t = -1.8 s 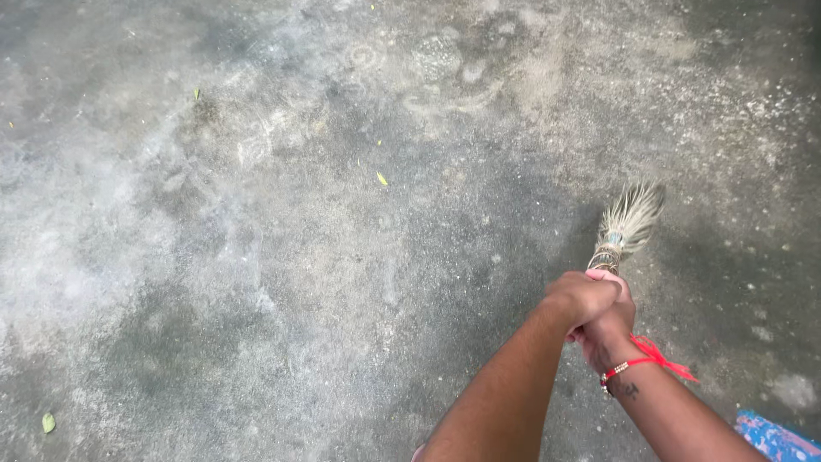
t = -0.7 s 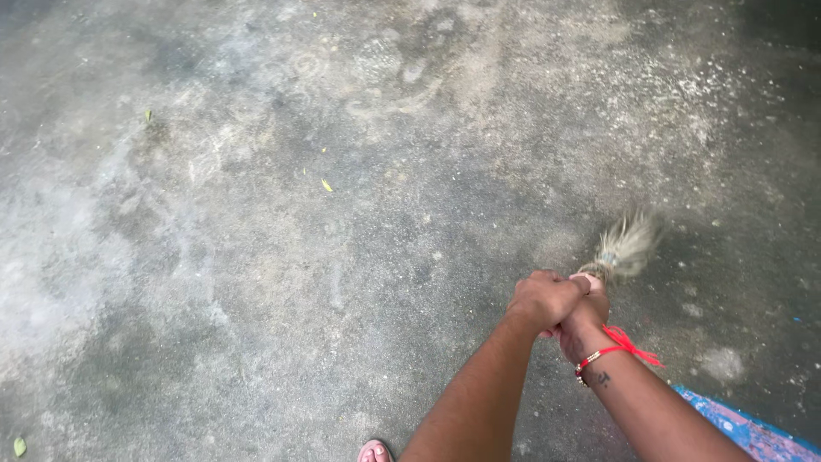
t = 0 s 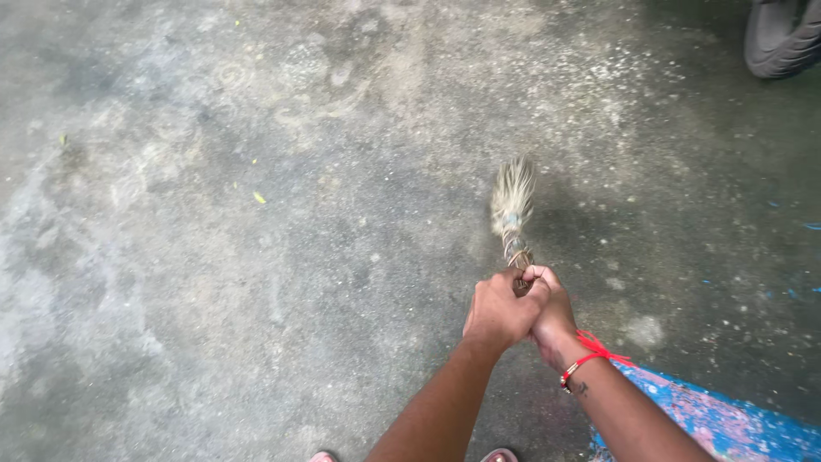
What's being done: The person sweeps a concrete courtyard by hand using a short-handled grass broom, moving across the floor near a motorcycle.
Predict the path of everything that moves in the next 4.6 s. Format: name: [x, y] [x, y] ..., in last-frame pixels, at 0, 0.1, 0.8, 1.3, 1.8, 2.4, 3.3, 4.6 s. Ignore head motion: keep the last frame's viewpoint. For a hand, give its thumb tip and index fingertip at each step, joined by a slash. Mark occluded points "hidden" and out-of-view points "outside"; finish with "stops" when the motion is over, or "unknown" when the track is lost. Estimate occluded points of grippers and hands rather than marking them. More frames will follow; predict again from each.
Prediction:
short grass broom: [513, 226] [551, 211] [549, 241] [674, 275] [588, 235] [622, 241] [575, 188] [508, 151]
left hand: [543, 285]/[528, 274] [561, 298]/[543, 281] [575, 298]/[562, 294] [629, 309]/[620, 296] [627, 283]/[593, 271] [621, 252]/[597, 264] [547, 203]/[534, 212] [522, 161]/[504, 174]
right hand: [531, 281]/[521, 279] [552, 281]/[543, 280] [546, 303]/[544, 293] [620, 299]/[617, 294] [596, 281]/[589, 281] [594, 251]/[588, 248] [536, 211]/[536, 209] [497, 192]/[492, 188]

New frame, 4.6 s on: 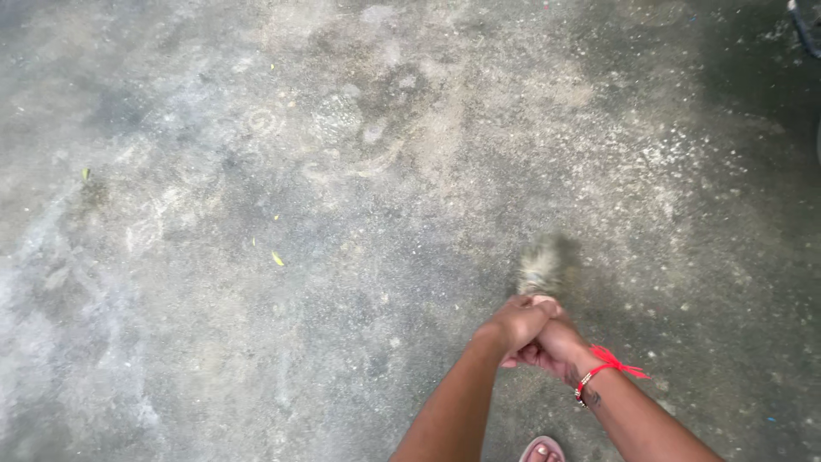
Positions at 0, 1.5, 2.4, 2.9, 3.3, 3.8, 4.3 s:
short grass broom: [539, 277] [643, 230] [597, 207] [627, 277] [571, 247] [621, 275] [514, 237]
left hand: [556, 306]/[531, 301] [601, 284]/[595, 300] [642, 292]/[588, 285] [620, 321]/[621, 343] [612, 294]/[594, 294] [602, 297]/[597, 321] [557, 291]/[530, 295]
right hand: [522, 317]/[516, 311] [578, 287]/[592, 280] [601, 294]/[609, 289] [599, 336]/[599, 325] [591, 312]/[585, 302] [578, 303]/[581, 294] [534, 303]/[535, 302]

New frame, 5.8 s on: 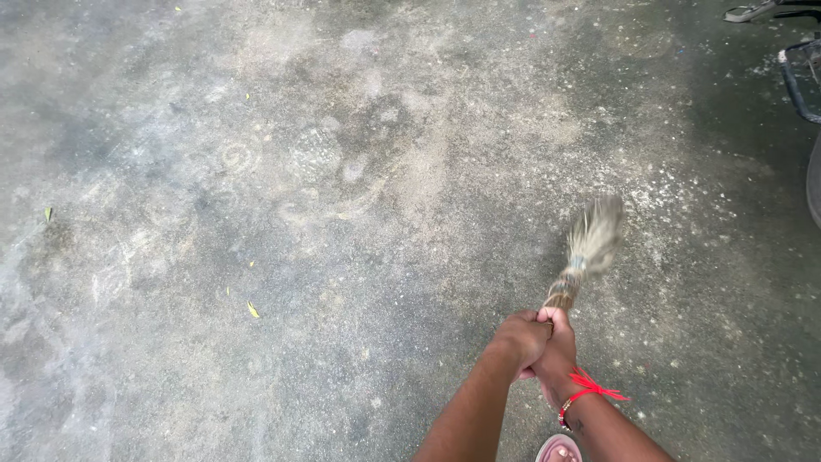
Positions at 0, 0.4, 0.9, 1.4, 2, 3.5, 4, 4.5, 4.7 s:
short grass broom: [577, 266] [529, 267] [621, 220] [658, 288] [669, 203] [681, 209] [578, 158] [671, 158] [609, 158]
left hand: [549, 325]/[549, 321] [533, 313]/[531, 321] [601, 295]/[592, 290] [639, 294]/[619, 315] [668, 272]/[631, 263] [645, 225]/[628, 232] [606, 210]/[602, 216] [632, 180]/[619, 183] [603, 175]/[581, 178]
right hand: [521, 328]/[532, 317] [505, 324]/[506, 312] [574, 297]/[582, 288] [609, 298]/[599, 303] [645, 260]/[636, 263] [632, 236]/[627, 236] [582, 224]/[574, 209] [615, 190]/[622, 186] [586, 170]/[583, 171]

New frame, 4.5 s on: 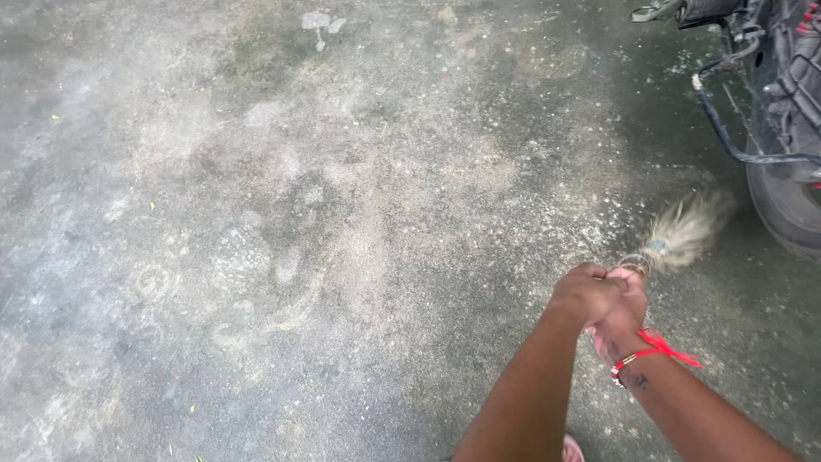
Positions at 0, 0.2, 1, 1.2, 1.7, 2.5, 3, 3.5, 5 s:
short grass broom: [657, 248] [589, 254] [615, 213] [692, 271] [512, 193] [632, 215] [558, 169] [548, 192] [450, 116]
left hand: [623, 287]/[607, 281] [588, 279]/[563, 276] [591, 258]/[579, 265] [648, 268]/[621, 271] [589, 237]/[575, 244] [631, 244]/[612, 257] [603, 232]/[579, 242] [560, 226]/[551, 244] [451, 173]/[452, 177]
right hand: [602, 281]/[609, 275] [568, 271]/[564, 270] [562, 257]/[571, 244] [600, 259]/[609, 251] [567, 253]/[563, 246] [595, 253]/[594, 239] [570, 253]/[569, 239] [541, 244]/[536, 232] [442, 184]/[444, 181]

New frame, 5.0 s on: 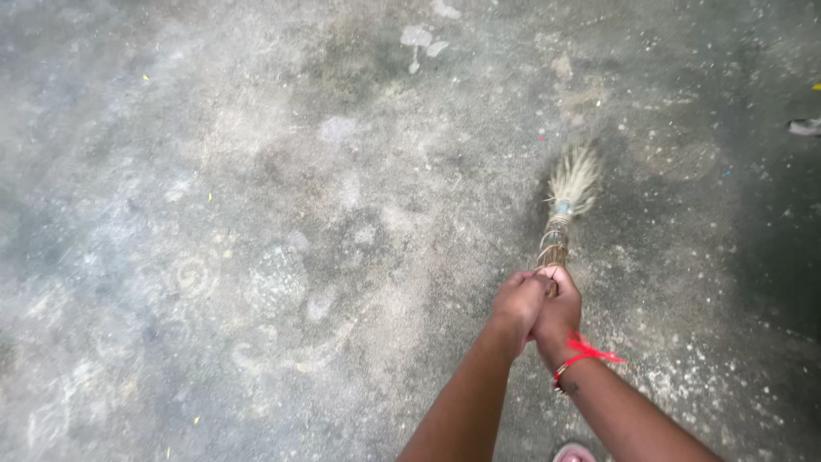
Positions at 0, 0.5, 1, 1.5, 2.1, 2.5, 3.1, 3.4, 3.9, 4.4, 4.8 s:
short grass broom: [562, 212] [575, 274] [621, 248] [664, 229] [645, 228] [629, 222] [605, 215] [522, 168] [706, 254] [568, 182] [743, 223]
left hand: [544, 281]/[542, 278] [567, 284]/[543, 293] [669, 273]/[636, 282] [731, 247]/[710, 260] [661, 233]/[634, 245] [680, 236]/[641, 239] [634, 235]/[591, 240] [589, 226]/[542, 241] [691, 262]/[671, 265] [630, 246]/[599, 258] [720, 246]/[682, 248]
right hand: [527, 282]/[532, 281] [532, 290]/[534, 280] [610, 271]/[611, 273] [660, 253]/[658, 247] [607, 246]/[603, 248] [610, 235]/[598, 243] [583, 235]/[568, 240] [560, 233]/[552, 234] [621, 246]/[628, 242] [605, 248]/[597, 235] [683, 241]/[694, 235]

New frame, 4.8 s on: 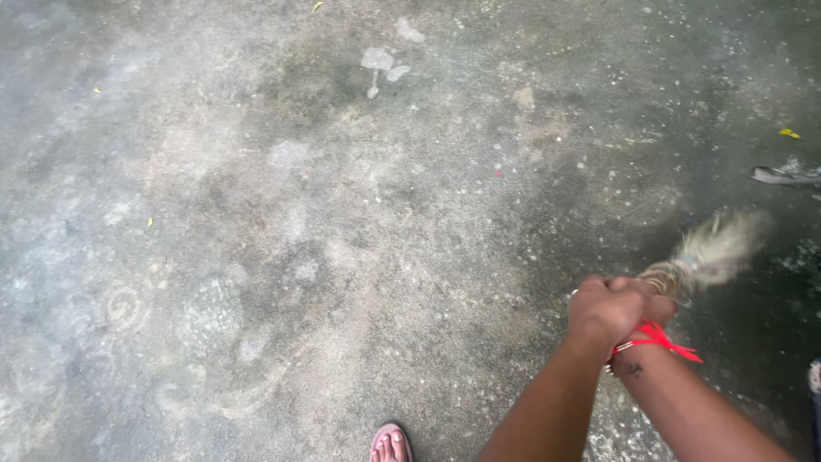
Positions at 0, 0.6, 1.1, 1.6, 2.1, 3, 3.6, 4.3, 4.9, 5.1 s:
short grass broom: [686, 263] [605, 223] [720, 208] [664, 190] [673, 142] [583, 134] [683, 141] [698, 113] [600, 70] [676, 125]
left hand: [650, 295]/[617, 290] [662, 295]/[610, 292] [682, 260]/[661, 247] [651, 216]/[650, 222] [707, 134]/[705, 150] [630, 146]/[636, 147] [669, 172]/[670, 176] [655, 145]/[658, 144] [621, 121]/[600, 109] [635, 138]/[633, 141]
right hand: [630, 276]/[643, 269] [614, 294]/[627, 277] [639, 265]/[649, 258] [654, 205]/[627, 224] [674, 114]/[661, 125] [619, 130]/[605, 145] [655, 140]/[647, 152] [645, 121]/[640, 131] [598, 104]/[598, 111] [639, 117]/[626, 125]

